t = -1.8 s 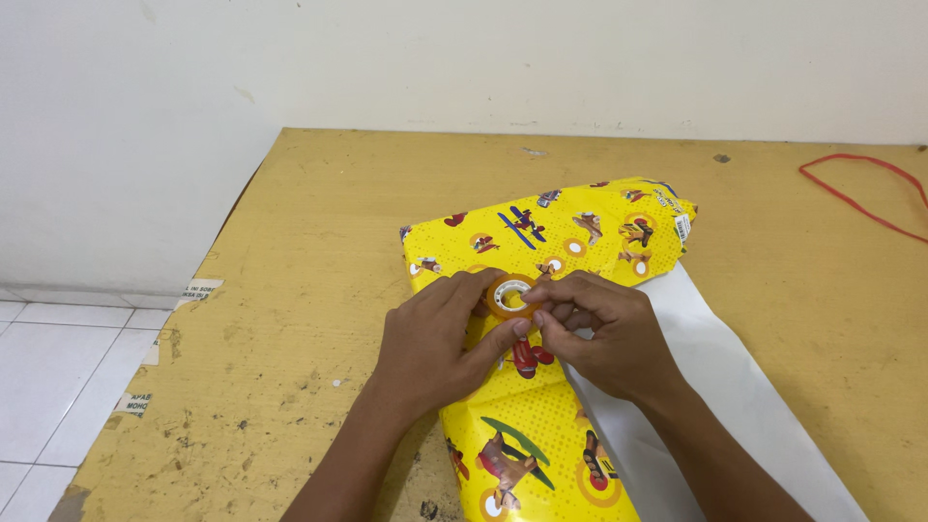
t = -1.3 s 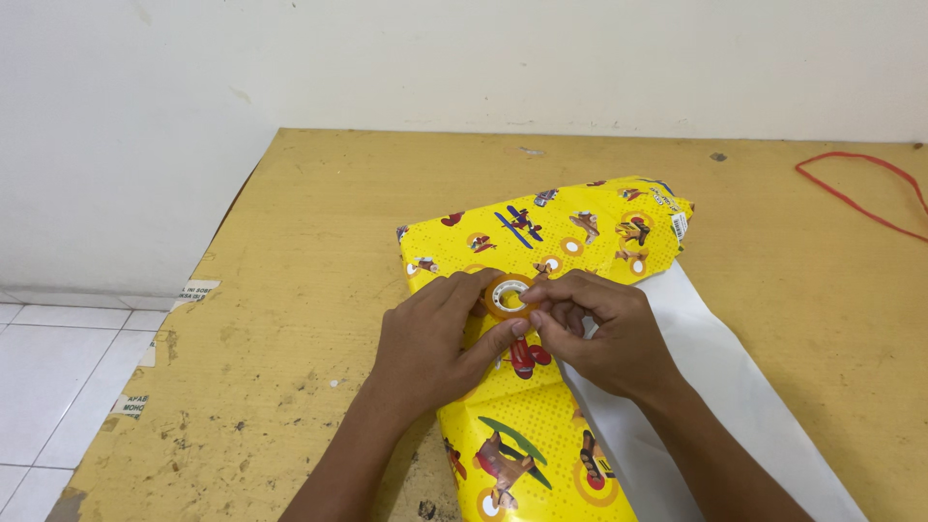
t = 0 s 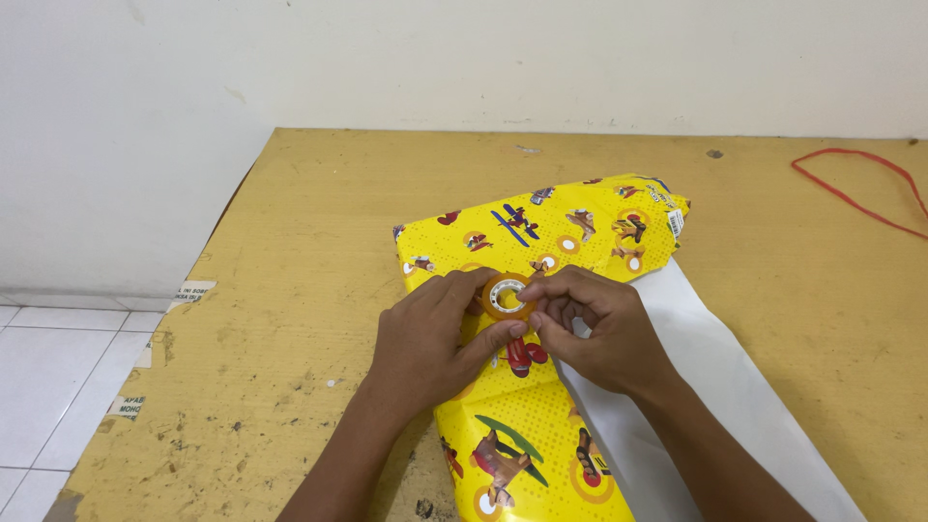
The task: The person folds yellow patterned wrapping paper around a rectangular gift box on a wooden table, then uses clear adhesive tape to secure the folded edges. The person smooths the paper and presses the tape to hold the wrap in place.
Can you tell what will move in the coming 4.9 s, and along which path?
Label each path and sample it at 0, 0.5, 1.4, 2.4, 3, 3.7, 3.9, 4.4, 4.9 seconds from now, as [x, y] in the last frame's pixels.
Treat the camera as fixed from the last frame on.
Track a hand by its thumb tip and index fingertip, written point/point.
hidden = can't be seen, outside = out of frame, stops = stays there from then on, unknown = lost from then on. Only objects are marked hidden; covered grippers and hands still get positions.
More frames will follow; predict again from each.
roll of clear yellowish tape: [508, 296] [506, 296] [504, 293] [512, 300] [528, 290] [527, 286] [525, 286] [522, 286] [522, 294]
left hand: [521, 327]/[489, 280] [521, 327]/[487, 277] [522, 332]/[478, 273] [523, 333]/[499, 278] [512, 319]/[486, 271] [504, 313]/[492, 283] [500, 312]/[488, 284] stops
right hand: [540, 322]/[529, 300] [541, 313]/[529, 287] [535, 317]/[545, 310] [547, 328]/[557, 322] [542, 319]/[542, 289] [520, 320]/[528, 293] [516, 321]/[523, 299] stops

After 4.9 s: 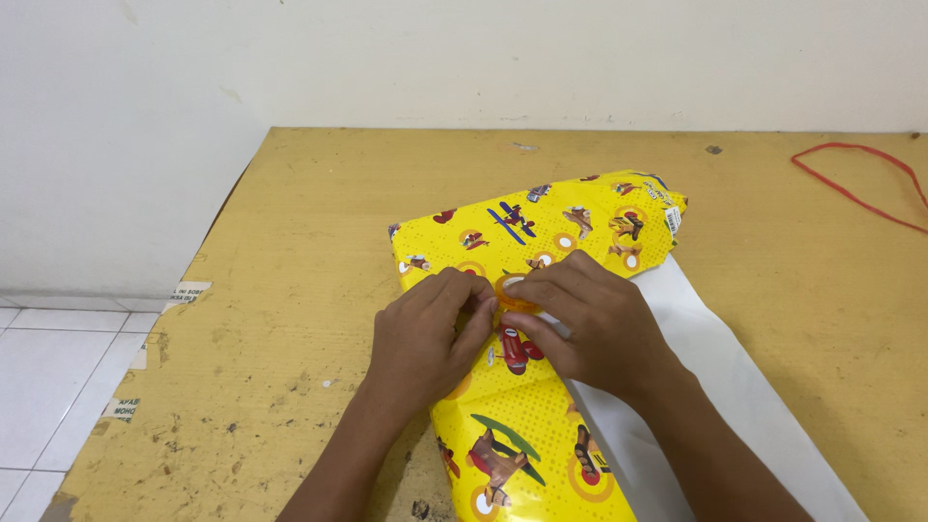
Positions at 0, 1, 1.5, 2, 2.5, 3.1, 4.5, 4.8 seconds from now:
roll of clear yellowish tape: [519, 291] [530, 306] [537, 306] [542, 307] [546, 307] [549, 309] stops
left hand: [494, 304]/[482, 295] [498, 318]/[482, 308] [502, 316]/[483, 308] [499, 316]/[483, 308] [503, 320]/[486, 299] [508, 314]/[503, 296] [506, 321]/[488, 311] [506, 320]/[490, 313]
right hand: [511, 324]/[514, 295] [513, 323]/[504, 294] [512, 320]/[510, 297] [521, 317]/[520, 301] stops

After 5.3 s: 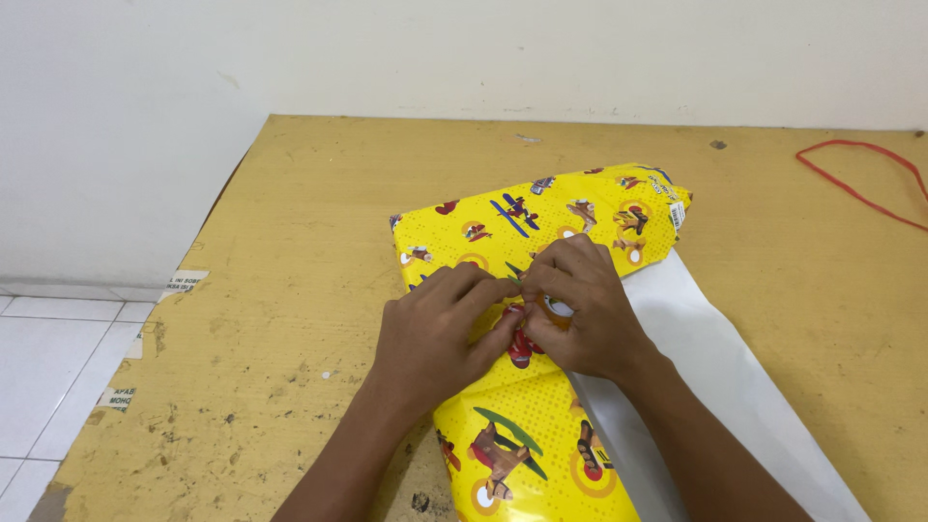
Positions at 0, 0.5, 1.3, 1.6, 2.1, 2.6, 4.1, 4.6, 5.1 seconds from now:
left hand: [518, 314]/[511, 290] [518, 309]/[513, 296] [522, 311]/[510, 303] [522, 311]/[512, 297] [522, 311]/[514, 301] [520, 315]/[516, 303] [522, 322]/[526, 303] [523, 329]/[529, 304] [518, 308]/[514, 298]
right hand: [532, 311]/[535, 299] [535, 310]/[538, 298] [542, 315]/[542, 297] [540, 318]/[539, 301] [542, 315]/[542, 297] [535, 311]/[538, 301] [537, 311]/[541, 303] [535, 308]/[539, 304] [547, 299]/[552, 294]

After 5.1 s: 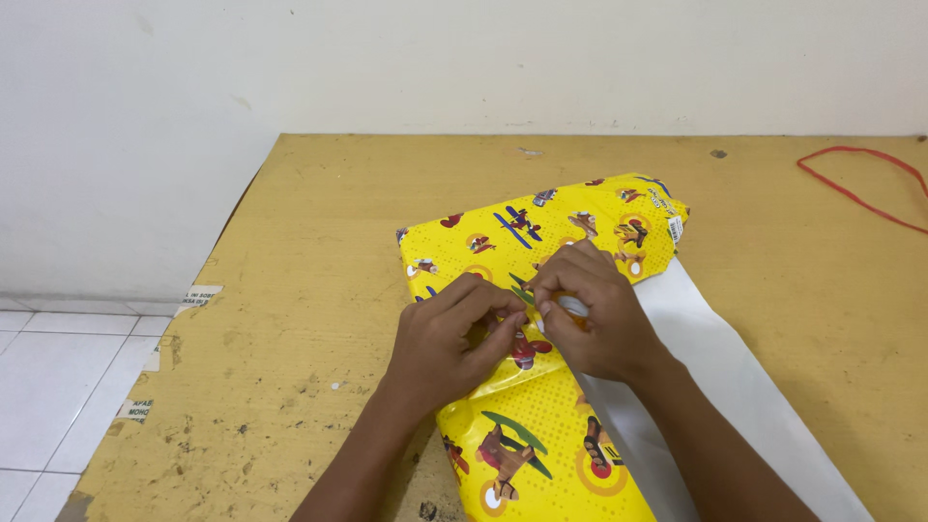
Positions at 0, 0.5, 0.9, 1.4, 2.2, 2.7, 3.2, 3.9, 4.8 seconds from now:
roll of clear yellowish tape: [573, 309] [660, 360] [639, 385] stops
strip of clear tape: [525, 309] [524, 306] [524, 300] [523, 299] [531, 305] [523, 302] [527, 300] [523, 289] [522, 282]
left hand: [519, 318]/[514, 308] [517, 314]/[512, 301] [514, 312]/[509, 299] [510, 313]/[510, 291] [516, 318]/[521, 299] [485, 318]/[491, 274] [452, 322]/[462, 273] [463, 311]/[467, 264] [444, 283]/[430, 259]
right hand: [547, 308]/[551, 303] [632, 348]/[612, 322] [602, 308]/[617, 302] [538, 315]/[543, 279] [541, 315]/[551, 303] [525, 323]/[547, 277] [524, 324]/[544, 279] [519, 322]/[534, 257] [518, 323]/[528, 251]

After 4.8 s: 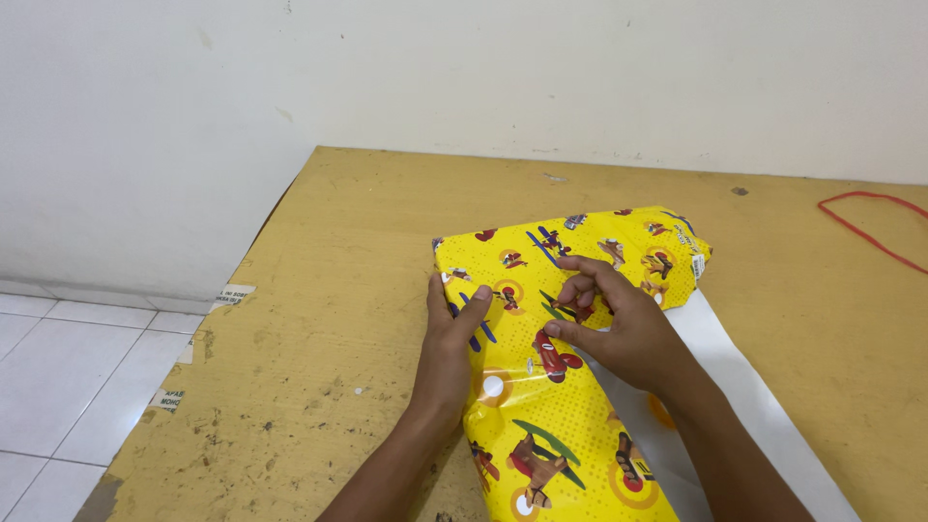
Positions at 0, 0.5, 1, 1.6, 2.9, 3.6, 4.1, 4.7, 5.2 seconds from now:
strip of clear tape: [552, 297] [549, 292] [512, 287] [522, 280] [521, 284] [524, 282] [521, 285] [550, 263] [572, 292]
left hand: [480, 292]/[463, 269] [474, 302]/[481, 271] [483, 305]/[481, 280] [437, 272]/[463, 262] [441, 268]/[433, 262] [451, 278]/[433, 264] [499, 325]/[498, 281] [503, 333]/[512, 286] [516, 323]/[516, 306]
right hand: [547, 336]/[559, 267] [544, 330]/[558, 262] [509, 315]/[520, 271] [521, 303]/[523, 263] [523, 310]/[528, 265] [521, 308]/[528, 264] [520, 310]/[525, 267] [549, 290]/[551, 242] [570, 327]/[590, 256]

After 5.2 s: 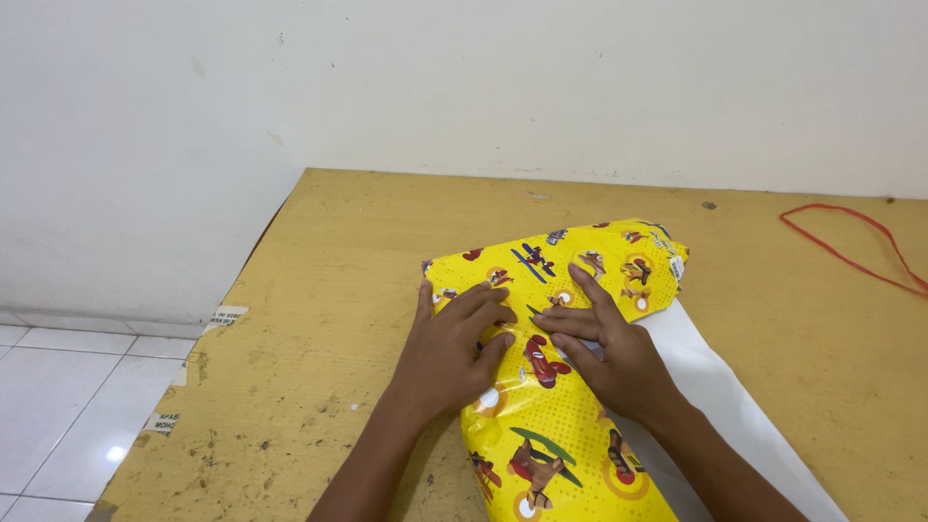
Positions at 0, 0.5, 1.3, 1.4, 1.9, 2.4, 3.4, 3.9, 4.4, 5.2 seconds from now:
strip of clear tape: [558, 307] [573, 306] [554, 319] [553, 319] [543, 318] [545, 333] [557, 327] [555, 330] stops
left hand: [506, 339]/[505, 322] [512, 327]/[507, 321] [526, 334]/[509, 302] [527, 334]/[511, 302] [525, 334]/[511, 313] [521, 353]/[533, 338] [544, 362]/[536, 346] [549, 364]/[538, 342] [547, 363]/[539, 339] [537, 351]/[534, 343]
right hand: [557, 341]/[574, 272] [571, 337]/[578, 273] [549, 352]/[567, 277] [549, 348]/[564, 276] [543, 348]/[550, 262] [551, 346]/[555, 259] [574, 320]/[580, 335] [568, 331]/[575, 342] stops

